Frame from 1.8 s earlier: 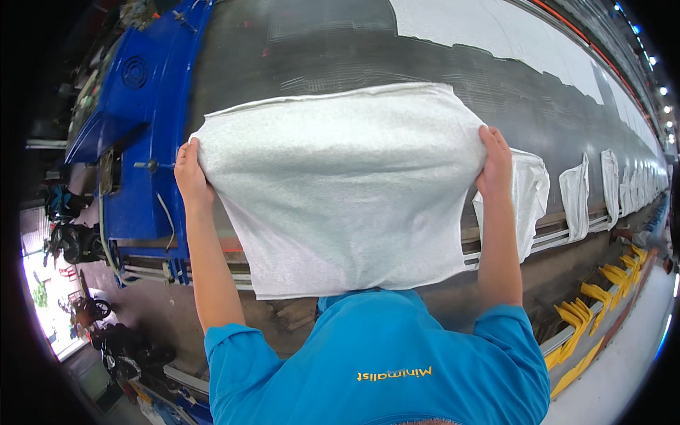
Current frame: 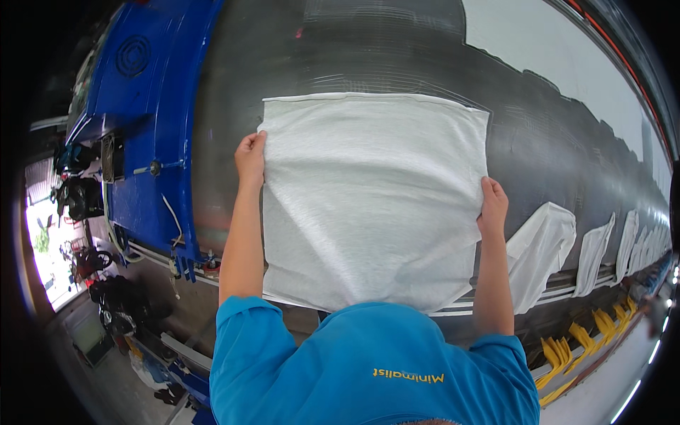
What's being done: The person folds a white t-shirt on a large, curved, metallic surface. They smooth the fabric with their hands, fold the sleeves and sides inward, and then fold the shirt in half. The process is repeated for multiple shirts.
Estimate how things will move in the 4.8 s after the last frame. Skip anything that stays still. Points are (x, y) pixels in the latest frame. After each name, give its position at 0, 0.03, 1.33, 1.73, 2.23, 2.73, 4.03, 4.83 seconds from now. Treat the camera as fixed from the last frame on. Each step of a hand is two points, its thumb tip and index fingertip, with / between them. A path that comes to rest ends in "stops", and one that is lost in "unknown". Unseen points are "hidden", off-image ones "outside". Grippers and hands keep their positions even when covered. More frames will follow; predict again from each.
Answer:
left hand: (262, 132)/(263, 135) (262, 132)/(263, 135) (357, 88)/(328, 66) (332, 87)/(313, 69) (333, 77)/(331, 75) (352, 108)/(338, 89) (384, 169)/(382, 148) (388, 182)/(392, 178)
right hand: (485, 177)/(478, 177) (486, 178)/(479, 178) (486, 171)/(482, 181) (484, 172)/(481, 181) (485, 173)/(482, 182) (483, 174)/(481, 182) (481, 173)/(478, 182) (435, 100)/(438, 90)

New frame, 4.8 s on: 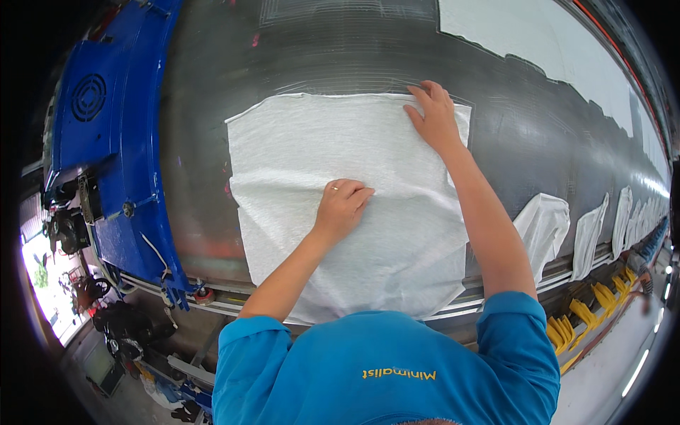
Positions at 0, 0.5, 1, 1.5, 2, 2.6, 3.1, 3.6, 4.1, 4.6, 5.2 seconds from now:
white t-shirt fabric panel: (351, 207) (348, 205) (350, 203) (351, 203) (351, 202) (350, 206) (352, 202) (351, 203) (352, 205) (361, 201) (360, 197)
left hand: (367, 197)/(371, 193) (366, 202)/(368, 194) (355, 119)/(310, 97) (391, 125)/(352, 90) (405, 148)/(389, 110) (268, 110)/(265, 107) (284, 93)/(280, 94) (371, 134)/(341, 100) (409, 137)/(383, 95) (407, 166)/(403, 126) (427, 139)/(420, 101)
right hand: (411, 102)/(414, 91) (423, 98)/(424, 96) (422, 99)/(424, 96) (418, 102)/(424, 98) (416, 105)/(418, 96) (430, 114)/(431, 113) (420, 100)/(426, 95) (450, 110)/(456, 103) (469, 135)/(475, 134) (462, 122)/(465, 121) (468, 118)/(475, 113)

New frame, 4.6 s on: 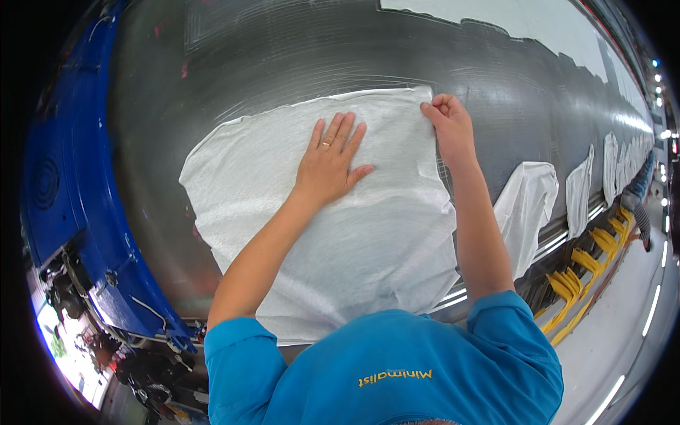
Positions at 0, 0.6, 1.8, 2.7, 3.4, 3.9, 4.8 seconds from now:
white t-shirt fabric panel: (329, 212) (329, 209) (354, 200) (320, 218) (322, 214) (312, 213) (311, 213)
left hand: (371, 166)/(359, 122) (388, 131)/(373, 90) (427, 123)/(430, 87) (332, 141)/(312, 106) (292, 104)/(247, 86) (207, 169)/(181, 158) (242, 154)/(221, 134)
right hand: (425, 105)/(428, 102) (431, 97)/(437, 89) (457, 92)/(449, 92) (457, 89)/(448, 93) stops

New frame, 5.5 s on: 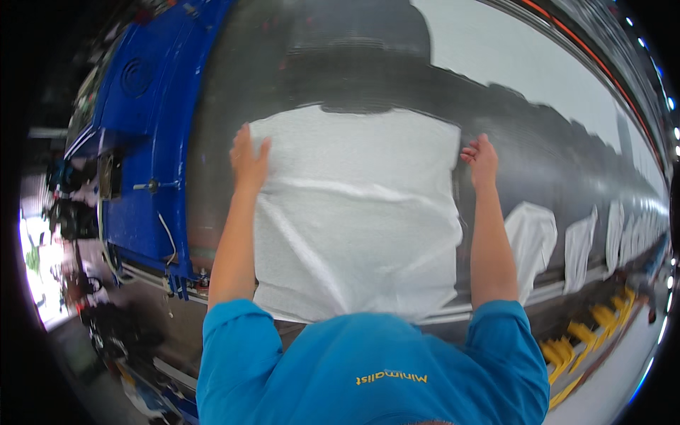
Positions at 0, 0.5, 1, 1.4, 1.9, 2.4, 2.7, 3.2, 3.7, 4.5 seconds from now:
white t-shirt fabric panel: (358, 207) (356, 211) (358, 225) (373, 270) (363, 260) (365, 231) (366, 221) (377, 216) (383, 216) (384, 215)
left hand: (270, 142)/(248, 128) (257, 263)/(253, 263) (244, 261)/(241, 255) (208, 277)/(209, 268) (224, 288)/(221, 281) (241, 277)/(231, 269) (295, 228)/(278, 202) (382, 193)/(373, 160) (442, 177)/(445, 148) (451, 248)/(460, 220)
right hand: (485, 140)/(477, 143) (439, 271)/(447, 267) (441, 270)/(448, 262) (494, 286)/(496, 272) (474, 312)/(472, 306) (454, 293)/(457, 288) (451, 232)/(460, 227) (446, 217)/(446, 213) (449, 247)/(451, 246) (459, 252)/(461, 249)

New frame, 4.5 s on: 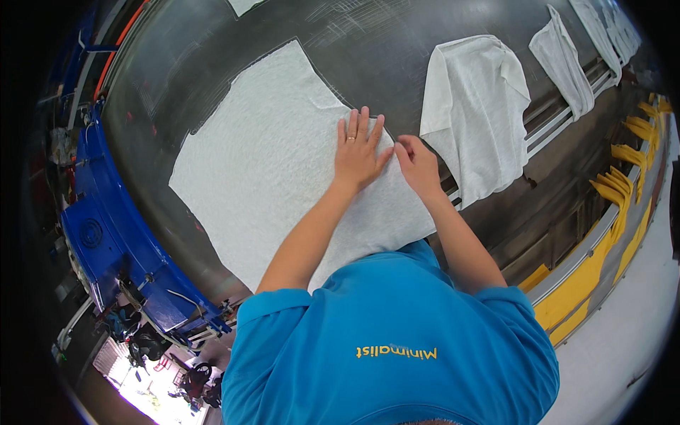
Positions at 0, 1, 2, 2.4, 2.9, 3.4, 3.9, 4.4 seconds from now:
white t-shirt fabric panel: (292, 170) (284, 185) (267, 192) (281, 194) (276, 200) (271, 198) (256, 202) (266, 198)
left hand: (388, 148)/(375, 115) (299, 232)/(282, 219) (287, 287)/(272, 285) (279, 278)/(265, 277) (277, 276)/(263, 275) (236, 247)/(232, 249) (231, 250)/(232, 252) (231, 252)/(232, 254)
right hand: (397, 147)/(400, 142) (325, 162)/(323, 127) (241, 97)/(240, 66) (279, 192)/(260, 167) (328, 111)/(329, 79) (274, 208)/(252, 187) (305, 266)/(276, 255) (200, 196)/(183, 179)

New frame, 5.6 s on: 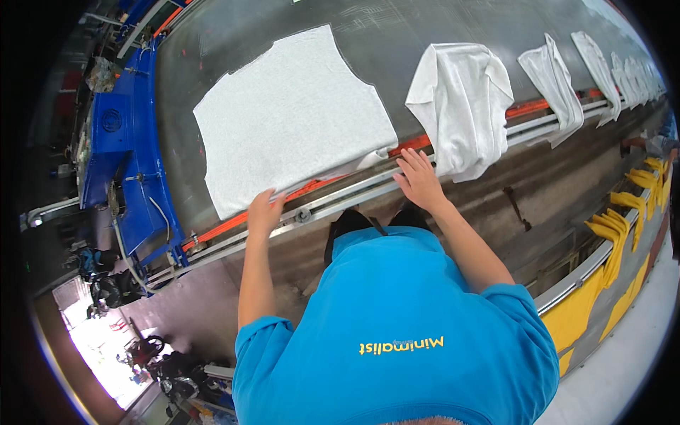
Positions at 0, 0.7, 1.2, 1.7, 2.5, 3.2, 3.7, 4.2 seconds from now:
white t-shirt fabric panel: (292, 125) (288, 115) (286, 107) (299, 97) stops
white t-shirt fabric panel: (461, 106) (461, 106) (461, 106) (468, 111) (597, 171) (551, 143) (526, 80) outside
left hand: (283, 195)/(272, 191) (403, 118)/(374, 90) (411, 150)/(389, 110) (434, 149)/(423, 144) (628, 129)/(623, 130) (510, 97)/(504, 93) (335, 66)/(340, 49) outside
right hand: (396, 178)/(401, 165) (490, 216)/(485, 218) (513, 172)/(506, 178) (515, 146)/(498, 155) (627, 264)/(623, 257) (626, 207)/(622, 200) (627, 78)/(619, 70) outside

